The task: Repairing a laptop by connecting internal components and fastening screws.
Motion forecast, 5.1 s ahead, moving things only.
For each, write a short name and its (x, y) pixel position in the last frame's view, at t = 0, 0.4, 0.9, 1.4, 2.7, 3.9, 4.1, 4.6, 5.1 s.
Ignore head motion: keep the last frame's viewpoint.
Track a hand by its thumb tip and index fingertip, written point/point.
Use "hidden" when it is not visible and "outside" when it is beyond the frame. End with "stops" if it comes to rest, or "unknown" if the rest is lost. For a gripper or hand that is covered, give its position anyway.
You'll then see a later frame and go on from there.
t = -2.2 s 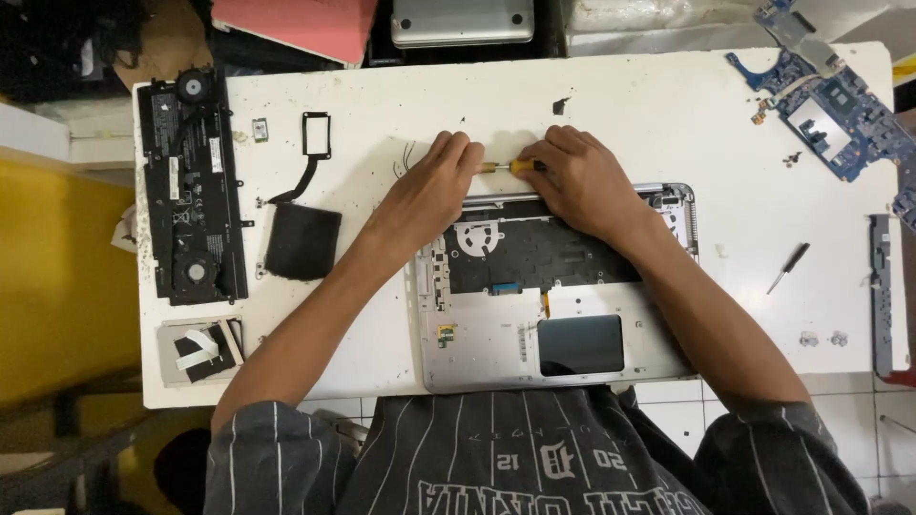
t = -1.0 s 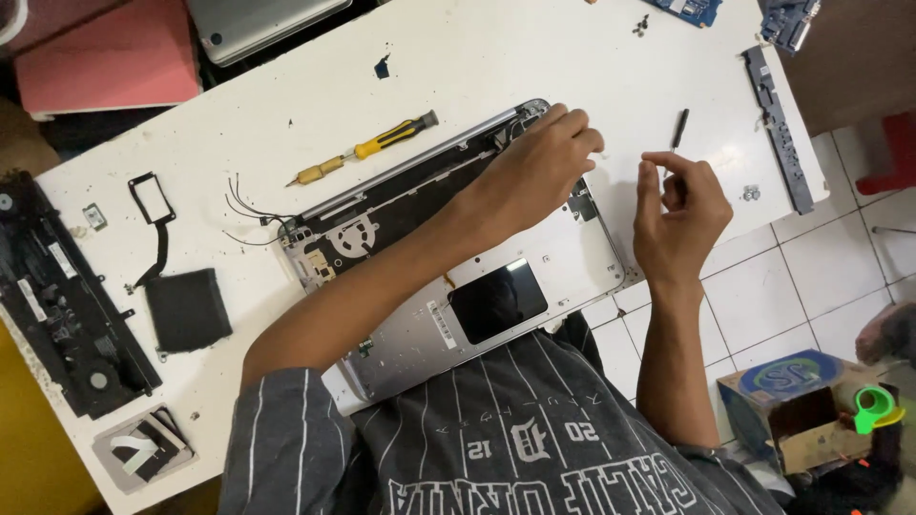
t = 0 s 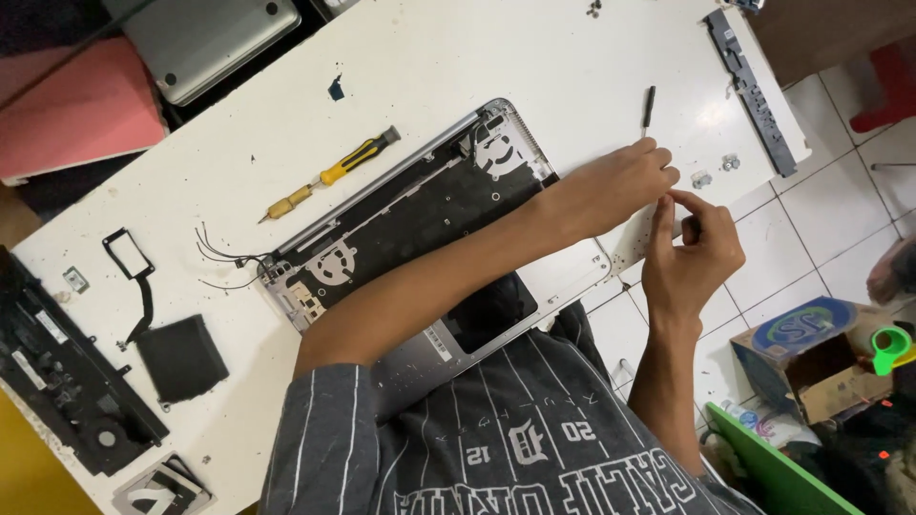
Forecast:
small black brush: (690, 229) (707, 227) (681, 227) (513, 226) (422, 235) (438, 245) (436, 246) (447, 275) (447, 287)
tiny metal bracket: hidden hidden (621, 193) (437, 223) (363, 280) (363, 276) (363, 277) (357, 283) (354, 287)
left hand: (642, 188)/(648, 189) (626, 178)/(651, 194) (612, 196)/(618, 197) (388, 259)/(399, 221) (341, 290)/(275, 274) (338, 295)/(348, 276) (338, 296)/(352, 277) (328, 303)/(335, 289) (321, 304)/(330, 289)
right hand: (672, 198)/(670, 193) (688, 195)/(687, 198) (631, 199)/(634, 199) (449, 231)/(453, 223) (379, 287)/(380, 269) (380, 278)/(386, 263) (375, 273)/(380, 261) (378, 282)/(382, 275) (376, 278)/(381, 279)

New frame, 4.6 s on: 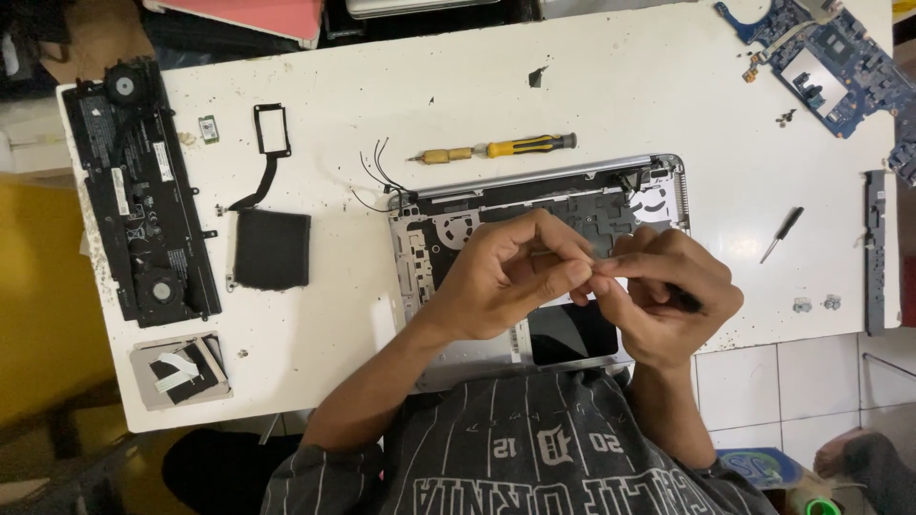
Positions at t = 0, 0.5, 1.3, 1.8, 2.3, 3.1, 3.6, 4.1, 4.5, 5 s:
small black brush: (683, 298) (676, 307) (672, 259) (693, 269) (699, 292) (741, 321) (817, 346) (837, 362) (805, 321) (440, 231)
tiny metal bracket: (594, 267) (589, 271) (591, 287) (596, 262) (605, 258) (656, 265) (786, 299) (777, 302) stops
left hand: (580, 275)/(593, 266) (575, 273)/(586, 263) (588, 287)/(594, 276) (589, 266)/(597, 261) (600, 271)/(611, 250) (651, 285)/(676, 256) (668, 282)/(688, 259) (674, 299)/(696, 283) (509, 176)/(516, 166) (400, 196)/(398, 190)
right hand: (591, 273)/(605, 270) (590, 269)/(601, 272) (590, 281)/(601, 264) (609, 262)/(617, 255) (623, 263)/(628, 256) (687, 276)/(688, 273) (813, 309)/(813, 309) (830, 325)/(835, 319) (826, 320)/(775, 280) (444, 230)/(435, 220)

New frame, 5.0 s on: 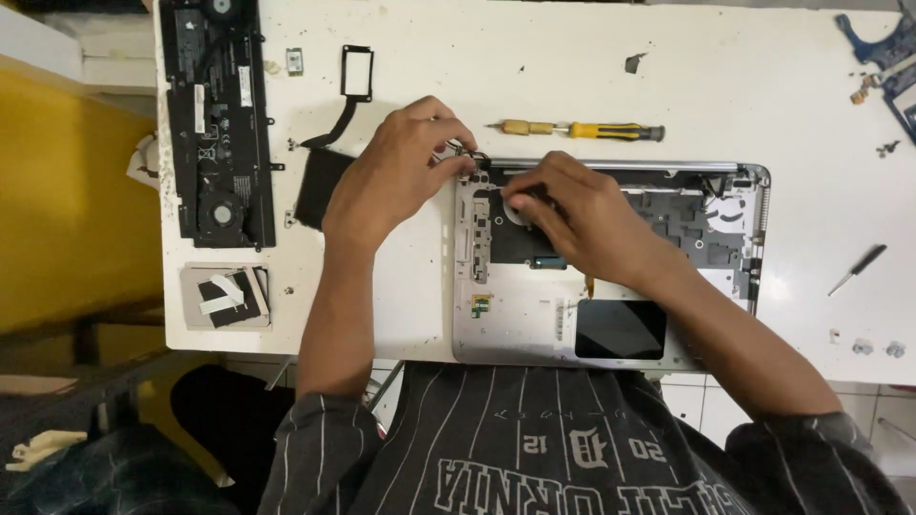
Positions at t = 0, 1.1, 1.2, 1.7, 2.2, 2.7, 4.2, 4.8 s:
small black brush: (512, 205) (462, 196) hidden hidden hidden (457, 198) (481, 210) (469, 202)
left hand: (473, 166)/(471, 159) (453, 168)/(455, 167) (452, 166)/(457, 164) (439, 156)/(433, 156) (435, 152)/(432, 128) (419, 139)/(427, 124) (452, 166)/(448, 173) (451, 165)/(448, 173)
right hand: (518, 204)/(508, 194) (465, 204)/(462, 199) (457, 210)/(447, 205) (454, 209)/(449, 202) (453, 215)/(447, 208) (448, 226)/(445, 220) (444, 217)/(447, 208) (465, 206)/(462, 202)

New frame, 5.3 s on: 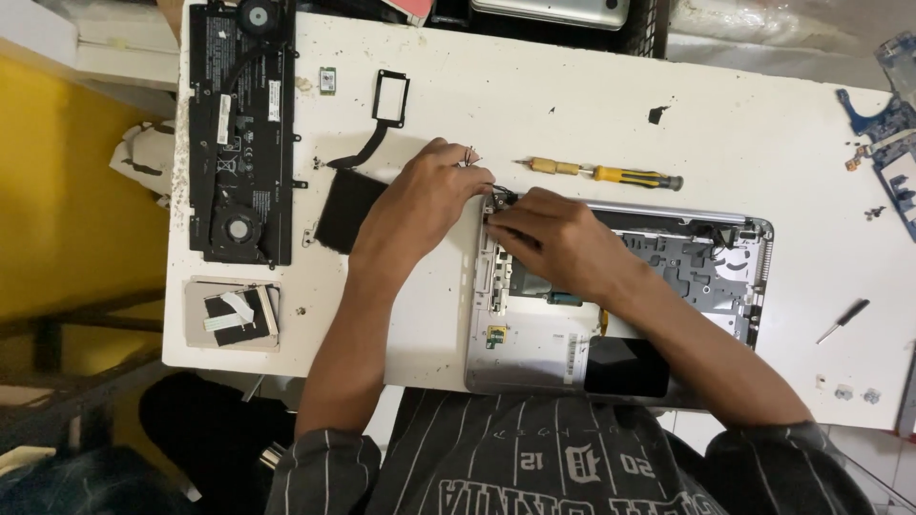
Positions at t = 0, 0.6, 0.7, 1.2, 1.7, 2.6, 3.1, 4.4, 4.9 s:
small black brush: (512, 233) (516, 244) (516, 233) (516, 241) (519, 256) (520, 272) (526, 266) (531, 307) (649, 121)
left hand: (495, 191)/(486, 194) (492, 188)/(485, 192) (492, 188)/(485, 192) (496, 190)/(492, 190) (497, 191)/(493, 190) (492, 193)/(492, 188) (495, 194)/(492, 187) (494, 191)/(499, 182) (497, 178)/(464, 172)
right hand: (494, 233)/(488, 225) (491, 244)/(485, 236) (493, 234)/(487, 226) (489, 237)/(482, 229) (486, 263)/(484, 254) (491, 281)/(482, 275) (491, 278)/(482, 271) (495, 318)/(480, 317) (634, 121)/(649, 118)

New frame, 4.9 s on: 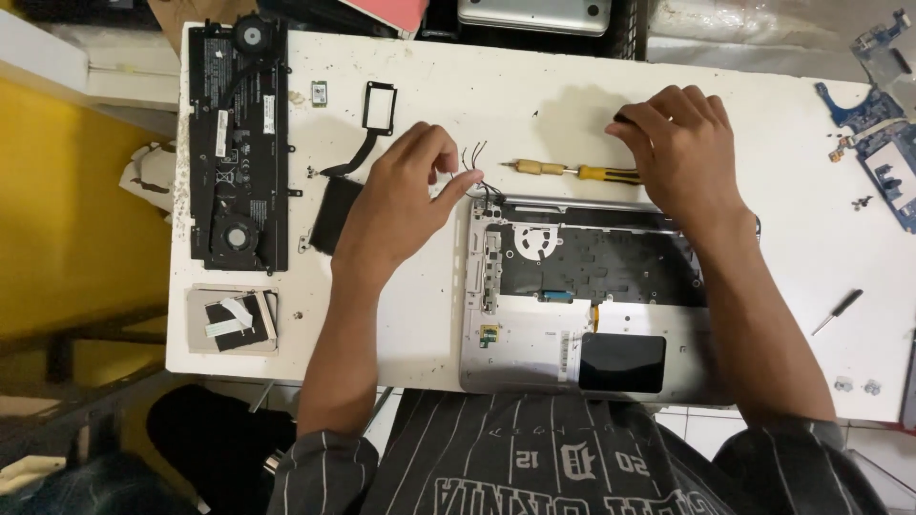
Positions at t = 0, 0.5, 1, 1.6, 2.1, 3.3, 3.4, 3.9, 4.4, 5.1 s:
yellow and black screwdriver: (584, 172) (587, 170) (659, 179) (548, 216) (515, 204) hidden hidden (484, 207) (501, 209) (501, 201)
small black brush: (624, 120) (621, 142) stops
left hand: (477, 179)/(445, 175) (497, 201)/(467, 199) (506, 209)/(470, 195) (495, 181)/(472, 188) (495, 183)/(473, 186) (479, 225)/(467, 220) (480, 217)/(472, 223) (484, 215)/(459, 208) (502, 229)/(487, 200) (497, 231)/(488, 209)
right hand: (611, 121)/(626, 118) (609, 184)/(619, 157) (670, 200)/(690, 171) (556, 222)/(628, 197) (513, 217)/(546, 176) (513, 206)/(455, 198) (516, 201)/(439, 186) (464, 233)/(465, 202) (523, 183)/(483, 191) (513, 207)/(487, 177)

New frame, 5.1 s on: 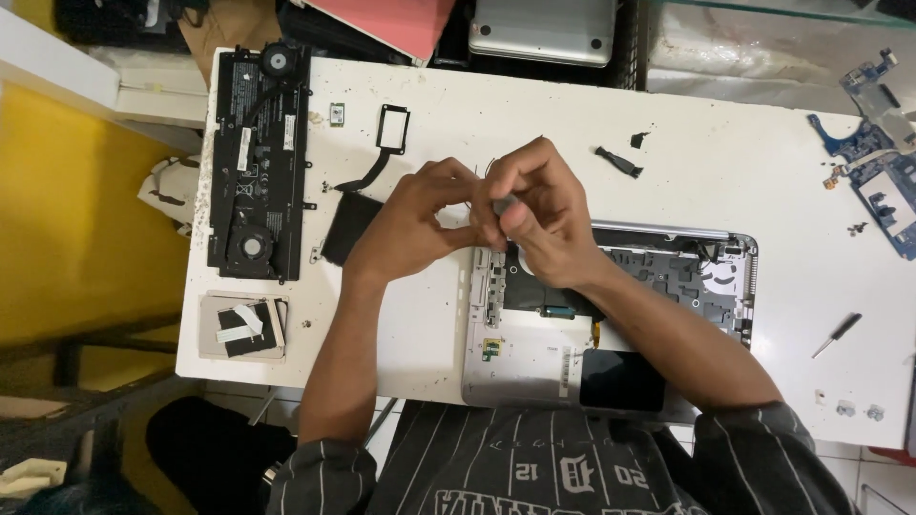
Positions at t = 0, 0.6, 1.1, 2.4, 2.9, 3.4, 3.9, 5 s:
yellow and black screwdriver: (502, 209) (498, 205) (501, 212) (499, 205) (532, 202) (535, 205) (528, 208) (505, 200)
left hand: (499, 242)/(491, 220) (492, 238)/(489, 214) (494, 246)/(491, 211) (492, 237)/(489, 216) (493, 240)/(490, 211) (474, 235)/(473, 222) (468, 233)/(463, 222) (470, 232)/(477, 223)
right hand: (513, 215)/(490, 188) (508, 236)/(489, 177) (531, 170)/(471, 212) (531, 191)/(489, 189) (601, 189)/(546, 178) (626, 180)/(565, 173) (606, 188)/(551, 183) (556, 173)/(494, 185)

